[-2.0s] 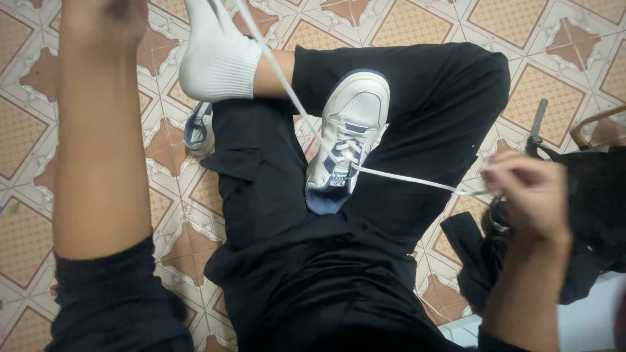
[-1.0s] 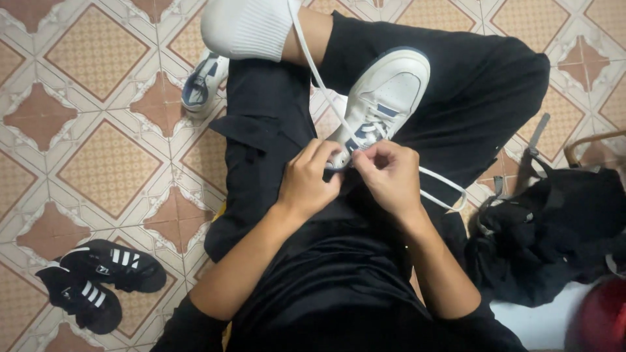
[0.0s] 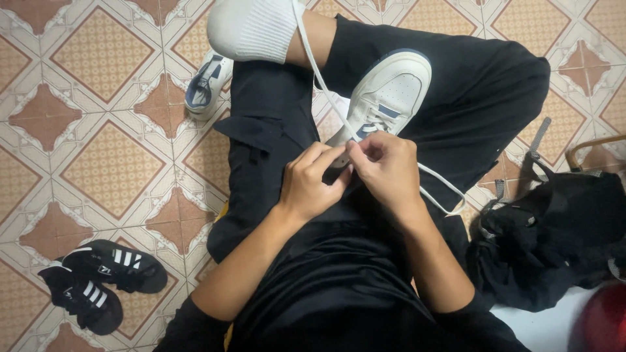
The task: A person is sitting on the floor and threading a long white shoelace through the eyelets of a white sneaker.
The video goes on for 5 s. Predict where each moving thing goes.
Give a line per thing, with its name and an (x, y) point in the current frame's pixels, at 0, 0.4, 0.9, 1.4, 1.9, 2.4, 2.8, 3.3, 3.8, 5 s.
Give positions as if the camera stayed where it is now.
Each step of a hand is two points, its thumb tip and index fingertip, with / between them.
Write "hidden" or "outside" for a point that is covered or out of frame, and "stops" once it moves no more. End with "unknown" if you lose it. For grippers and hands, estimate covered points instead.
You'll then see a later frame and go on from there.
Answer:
white sneaker with blue trim: (379, 110) (380, 109) (378, 110) (378, 111) (379, 110) (377, 112) (379, 116) (380, 120) stops
long white shoelace: (355, 137) (357, 137) (361, 149) (361, 146) (362, 144) (360, 147) (362, 157) (366, 161) (370, 165) (365, 162)
left hand: (354, 165)/(347, 150) (348, 165)/(347, 150) (343, 159)/(349, 142) (342, 156)/(349, 141) (342, 159)/(350, 142) (342, 159)/(352, 146) stops
right hand: (350, 145)/(354, 155) (350, 146)/(360, 149) (354, 163)/(358, 156) (344, 152)/(350, 151) (347, 149)/(352, 149) (351, 153)/(355, 154) (356, 168)/(360, 168) (367, 192)/(372, 190) (384, 227)/(387, 225) (350, 185)/(358, 166)

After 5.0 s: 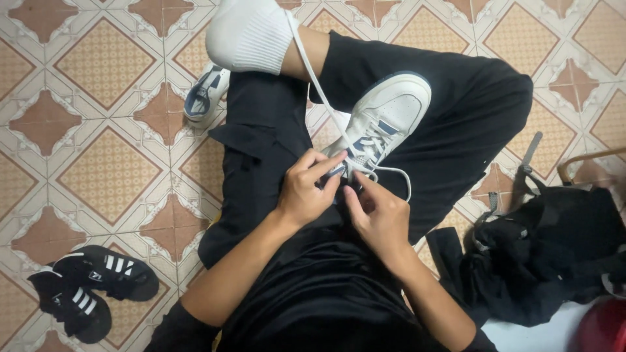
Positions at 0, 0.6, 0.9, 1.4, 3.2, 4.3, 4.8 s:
left hand: (340, 170)/(348, 153) (336, 168)/(347, 153) (339, 167)/(349, 151) (335, 171)/(346, 150) (375, 158)/(371, 152) unknown
right hand: (348, 191)/(356, 172) (348, 166)/(349, 167) (347, 188)/(347, 192) (366, 232)/(368, 239) (441, 197)/(439, 191) (479, 188)/(471, 199) unknown

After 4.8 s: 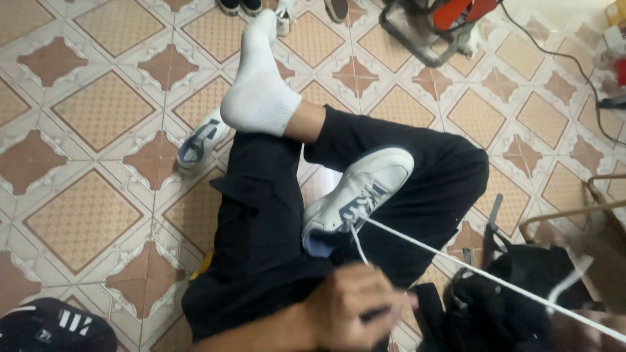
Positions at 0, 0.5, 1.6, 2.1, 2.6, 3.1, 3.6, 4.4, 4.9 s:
long white shoelace: hidden (408, 237) (349, 235) (345, 227) (345, 222) (349, 218) (345, 211) (325, 208) (329, 210)
left hand: (398, 308)/(412, 302) (385, 226)/(394, 219) (312, 195)/(313, 189) (285, 185)/(288, 177) (283, 186)/(289, 180) (300, 200)/(302, 199) (276, 187)/(279, 188) (246, 183)/(265, 215) (314, 239)/(314, 241)

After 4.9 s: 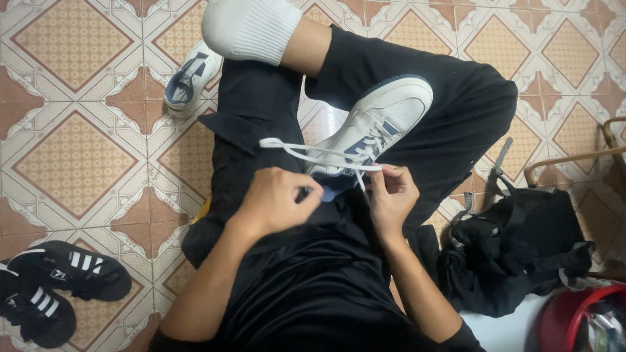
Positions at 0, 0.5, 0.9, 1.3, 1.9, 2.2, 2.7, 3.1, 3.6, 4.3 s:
long white shoelace: (333, 162) (329, 163) (327, 163) (327, 163) (329, 161) (328, 159) (328, 159) (325, 160) (335, 164) (320, 181)
left hand: (316, 192)/(316, 194) (339, 196)/(352, 179) (344, 193)/(350, 176) (351, 187)/(355, 168) (349, 174)/(351, 172) (352, 169)/(352, 171) (350, 172)/(354, 171) (345, 176)/(345, 179) (304, 200)/(304, 201) (224, 212)/(225, 217)
right hand: (374, 166)/(379, 172) (371, 169)/(377, 177) (366, 173)/(371, 174) (364, 172)/(370, 172) (365, 172)/(368, 170) (365, 172)/(368, 170) (361, 170)/(367, 170) (357, 176)/(362, 172) stops

